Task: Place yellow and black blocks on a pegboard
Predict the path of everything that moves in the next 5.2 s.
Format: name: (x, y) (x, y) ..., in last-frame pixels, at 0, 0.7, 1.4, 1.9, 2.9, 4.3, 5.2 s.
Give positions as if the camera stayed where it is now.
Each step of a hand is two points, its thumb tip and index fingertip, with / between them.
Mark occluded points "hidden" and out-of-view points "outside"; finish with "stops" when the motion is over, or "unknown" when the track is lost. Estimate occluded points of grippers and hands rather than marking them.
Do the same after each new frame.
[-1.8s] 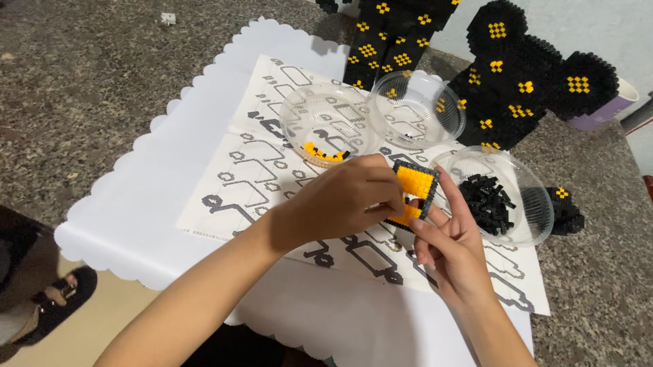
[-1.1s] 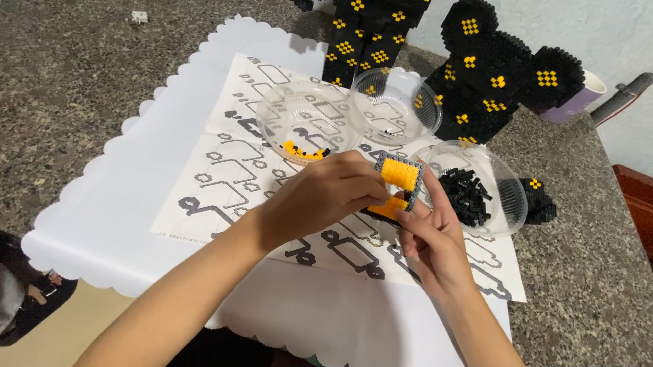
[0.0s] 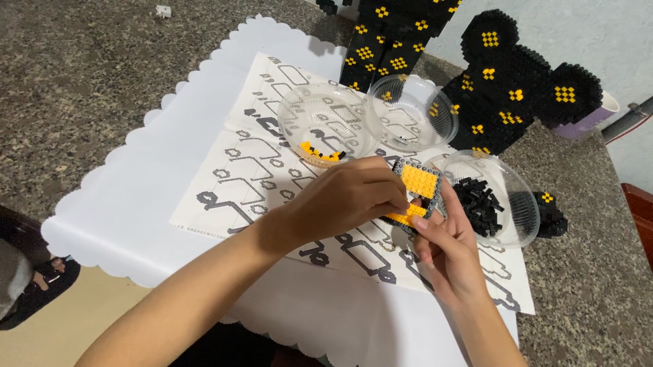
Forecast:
left hand: (406, 208)/(400, 206) (405, 205)/(399, 205) (410, 203)/(408, 200) (413, 202)/(419, 196) (408, 207)/(427, 198) (402, 205)/(421, 194) (402, 195)/(417, 187)

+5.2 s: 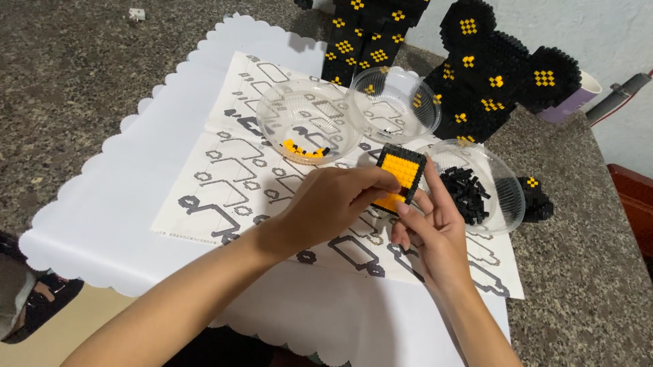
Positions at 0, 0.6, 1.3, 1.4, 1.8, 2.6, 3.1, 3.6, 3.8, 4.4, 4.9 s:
black and yellow block assembly: (398, 179) (396, 182) (397, 182) (397, 183) (422, 175) (412, 184) (394, 191) (396, 194) (395, 194) (399, 192) (399, 189)
left hand: (381, 189)/(396, 181) (381, 192)/(398, 181) (381, 190)/(401, 179) (381, 190)/(401, 179) (385, 177)/(387, 165) (382, 173)/(395, 165) (403, 210)/(422, 176) (406, 214)/(429, 186) (406, 214)/(429, 190) (402, 209)/(416, 187) (396, 203)/(408, 189)
right hand: (401, 207)/(426, 163) (406, 206)/(424, 172) (410, 205)/(422, 174) (409, 205)/(421, 175) (441, 195)/(456, 169) (440, 193)/(446, 163) (426, 193)/(414, 170) (426, 201)/(414, 171) (424, 202)/(414, 173) (430, 200)/(419, 169) (424, 204)/(427, 169)

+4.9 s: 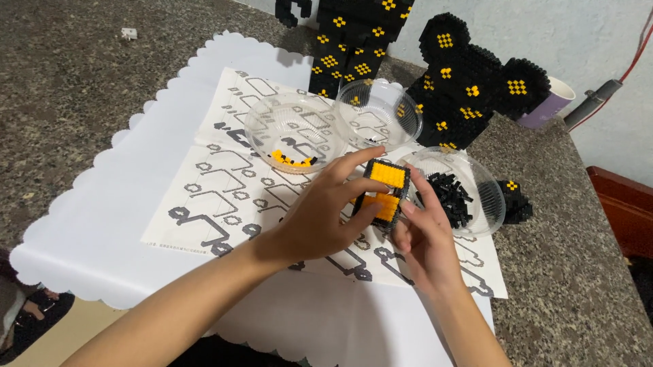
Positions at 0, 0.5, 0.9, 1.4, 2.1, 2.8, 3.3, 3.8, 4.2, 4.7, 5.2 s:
left hand: (379, 205)/(390, 191) (381, 205)/(386, 202) (388, 208)/(391, 208) (387, 212)/(393, 205) (383, 206)/(386, 210) (389, 212)/(381, 211) (384, 207)/(381, 211) (383, 211)/(387, 200) (383, 208)/(388, 200) (350, 155)/(354, 161) (295, 181)/(310, 166)
right hand: (407, 205)/(410, 173) (404, 210)/(412, 163) (410, 217)/(418, 168) (412, 218)/(419, 167) (406, 217)/(422, 166) (392, 214)/(414, 166) (391, 214)/(415, 165) (402, 208)/(409, 165) (395, 207)/(406, 167) (400, 208)/(413, 171) (398, 208)/(410, 171)

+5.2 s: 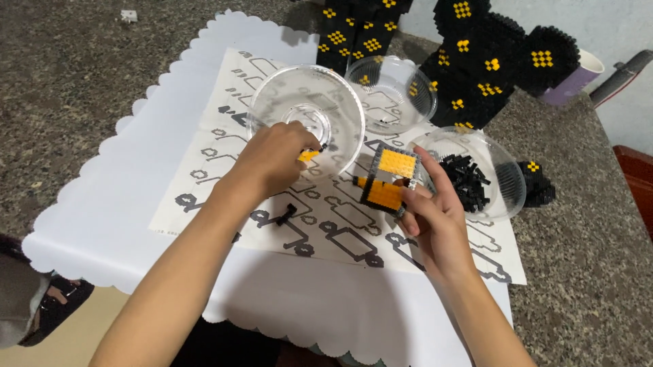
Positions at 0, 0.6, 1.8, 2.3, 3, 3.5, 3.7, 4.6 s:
black and yellow block assembly: (390, 178) (392, 178) (374, 197) (362, 206) (347, 214) stops
left hand: (299, 166)/(315, 151) (304, 153)/(307, 154) (307, 154)/(314, 157) (349, 161)/(356, 156) (350, 164)/(357, 163) (352, 205)/(351, 201) stops
right hand: (408, 194)/(421, 153) (409, 191)/(418, 149) (400, 190)/(384, 168) (388, 205)/(380, 179) (357, 235)/(358, 201) (357, 237)/(373, 191) stops

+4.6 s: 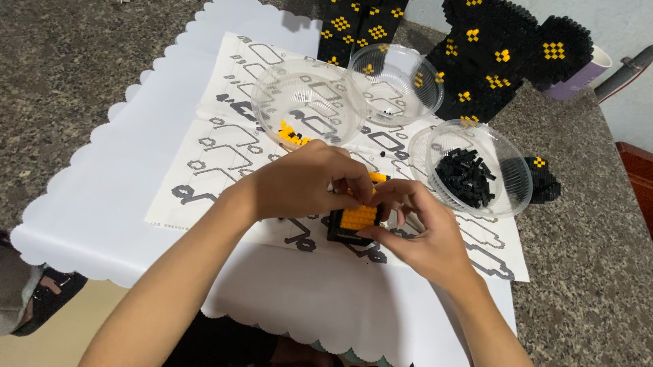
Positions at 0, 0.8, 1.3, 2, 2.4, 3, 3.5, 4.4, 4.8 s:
black and yellow block assembly: (356, 214) (357, 213) (357, 210) (363, 192) (359, 191) (358, 196) (377, 186) (394, 181) (393, 184)
left hand: (358, 207)/(363, 203) (358, 208)/(364, 199) (365, 185)/(367, 186) (349, 175)/(352, 174) (343, 229)/(351, 202) (340, 217)/(343, 192) (328, 218)/(338, 196) (363, 235)/(377, 209) (362, 232)/(372, 215)
right hand: (365, 232)/(379, 188) (367, 230)/(379, 181) (368, 227)/(380, 178) (369, 218)/(380, 186) (368, 214)/(376, 191) (353, 226)/(385, 169) (396, 188)/(397, 155) (419, 175)/(399, 185) (419, 173)/(394, 188)

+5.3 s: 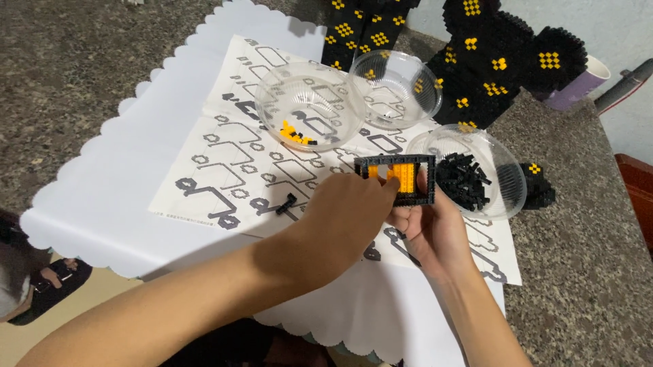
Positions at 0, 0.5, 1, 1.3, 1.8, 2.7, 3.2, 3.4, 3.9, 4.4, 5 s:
black and yellow block assembly: (396, 180) (410, 167) (373, 184) (370, 186) (366, 183) (352, 189) (345, 182) stops
left hand: (365, 218)/(380, 201) (373, 203)/(405, 171) (358, 105)/(379, 93) (375, 168)/(377, 165) (371, 182)/(374, 180) (364, 176)/(367, 178) (356, 172)/(363, 170) (353, 175)/(362, 172) (349, 174)/(353, 174) (353, 171)/(355, 171) (348, 186)/(351, 198)
right hand: (419, 162)/(390, 177) (440, 167)/(405, 170) (353, 217)/(392, 159) (354, 216)/(390, 159) (355, 215)/(392, 154) (351, 224)/(384, 159) (356, 215)/(380, 164) (358, 213)/(383, 162) (420, 171)/(415, 167) (402, 180)/(400, 172) (372, 189)/(379, 202)

